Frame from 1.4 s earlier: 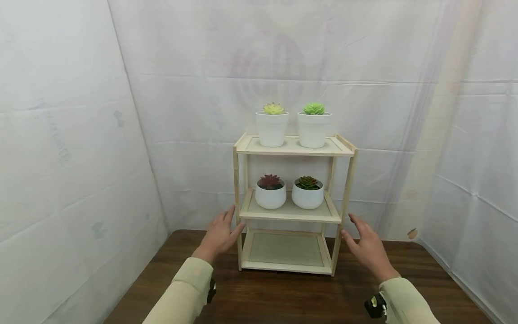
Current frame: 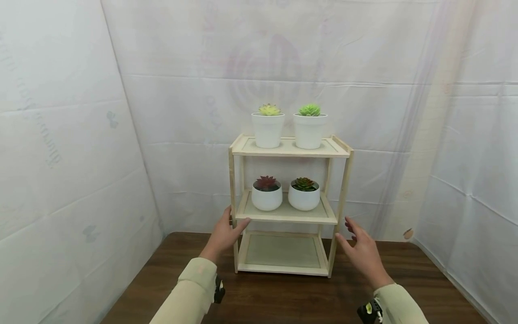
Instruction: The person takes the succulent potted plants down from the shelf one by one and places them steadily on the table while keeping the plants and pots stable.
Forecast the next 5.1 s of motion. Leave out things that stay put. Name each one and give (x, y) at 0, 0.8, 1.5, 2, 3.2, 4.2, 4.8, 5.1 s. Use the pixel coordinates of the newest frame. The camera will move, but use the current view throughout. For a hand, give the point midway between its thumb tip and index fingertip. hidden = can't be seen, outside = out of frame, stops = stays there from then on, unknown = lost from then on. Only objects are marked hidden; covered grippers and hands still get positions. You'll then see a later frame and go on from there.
right hand: (336, 225) (334, 227) (331, 227) (329, 226) (332, 226) (319, 208) (315, 204) (313, 202)

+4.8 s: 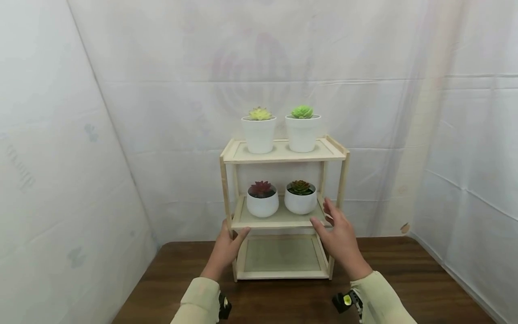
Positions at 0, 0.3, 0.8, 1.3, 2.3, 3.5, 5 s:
right hand: (312, 209) (310, 206) (308, 203) (305, 200) (303, 197) (302, 192) (299, 192)

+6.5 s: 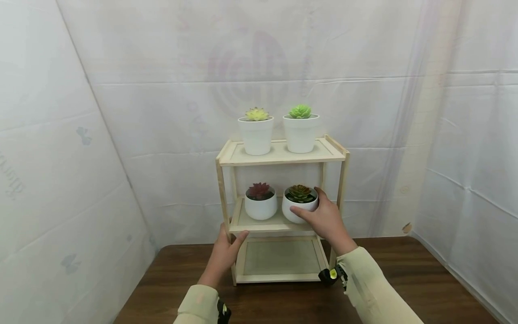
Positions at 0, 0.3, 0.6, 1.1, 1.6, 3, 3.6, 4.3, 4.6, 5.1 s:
green and orange succulent in round white pot: (300, 204) (302, 207) (303, 209) (304, 212) (306, 217) (320, 235) (325, 242) (332, 249) (335, 254) (341, 257)
right hand: (298, 197) (300, 199) (301, 201) (302, 205) (304, 210) (318, 228) (323, 235) (331, 243) (334, 248) (340, 252)

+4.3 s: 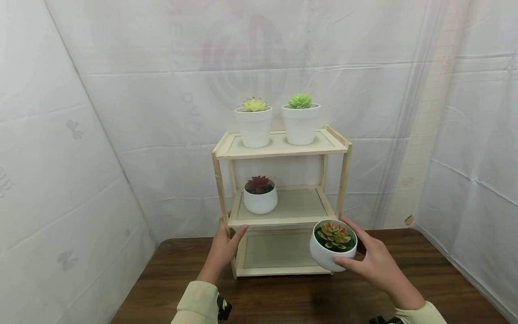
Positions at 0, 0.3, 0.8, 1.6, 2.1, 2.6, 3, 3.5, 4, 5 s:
green and orange succulent in round white pot: (333, 245) (336, 249) (343, 253) (352, 255) (356, 258) (358, 259) (358, 259) (358, 258) (358, 257) (357, 254)
right hand: (332, 239) (335, 243) (341, 247) (351, 249) (356, 252) stops

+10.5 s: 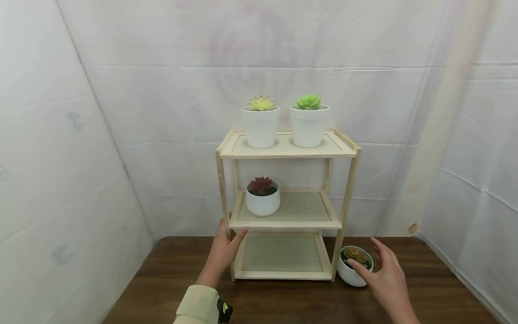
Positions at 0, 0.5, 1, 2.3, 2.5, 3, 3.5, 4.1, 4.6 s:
right hand: (356, 250) (346, 247) (340, 241) (321, 230) (318, 228) (312, 223) (306, 220) (299, 215) (295, 211)

